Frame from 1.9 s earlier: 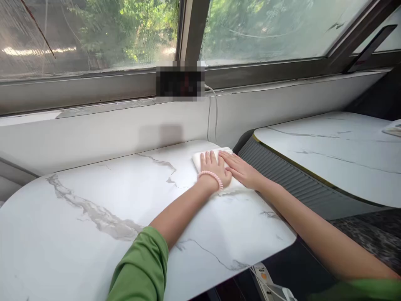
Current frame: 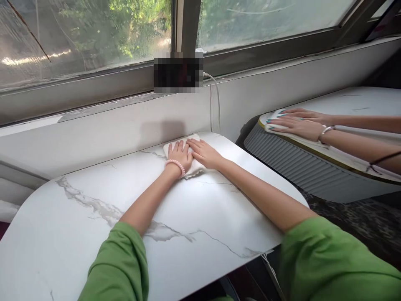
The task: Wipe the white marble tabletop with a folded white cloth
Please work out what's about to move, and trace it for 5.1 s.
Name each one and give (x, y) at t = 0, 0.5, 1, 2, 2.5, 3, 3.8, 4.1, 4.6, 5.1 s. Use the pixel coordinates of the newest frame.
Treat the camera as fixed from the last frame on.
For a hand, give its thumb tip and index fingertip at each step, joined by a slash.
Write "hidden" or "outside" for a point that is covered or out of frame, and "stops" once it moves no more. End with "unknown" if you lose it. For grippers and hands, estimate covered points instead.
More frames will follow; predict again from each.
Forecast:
folded white cloth: (185, 156) (215, 224) (163, 162) (180, 246) (158, 209) (138, 171) (143, 260) (138, 282) (108, 194) (105, 190)
left hand: (189, 152)/(186, 144) (229, 224)/(217, 196) (165, 159)/(165, 149) (190, 240)/(185, 210) (161, 205)/(160, 184) (138, 167)/(139, 156) (153, 252)/(153, 222) (150, 270)/(149, 234) (106, 185)/(111, 178) (102, 184)/(107, 175)
right hand: (191, 152)/(184, 143) (225, 218)/(214, 193) (169, 157)/(164, 147) (190, 237)/(178, 207) (164, 200)/(157, 182) (141, 164)/(138, 155) (153, 253)/(143, 222) (147, 271)/(131, 237) (109, 189)/(107, 177) (104, 187)/(104, 175)

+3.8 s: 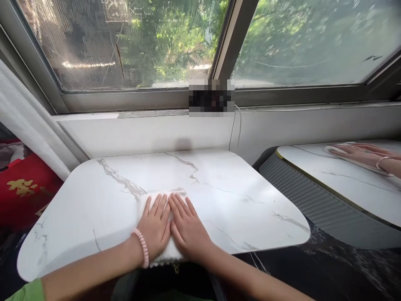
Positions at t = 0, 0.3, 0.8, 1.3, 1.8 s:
folded white cloth: (163, 226) (158, 237) (137, 177) (135, 173) (119, 238)
left hand: (171, 223)/(174, 203) (167, 234)/(170, 209) (138, 169)/(141, 165) (134, 168)/(138, 163) (116, 230)/(126, 209)
right hand: (171, 222)/(166, 200) (166, 232)/(158, 206) (140, 172)/(139, 163) (136, 170)/(137, 162) (124, 243)/(118, 208)

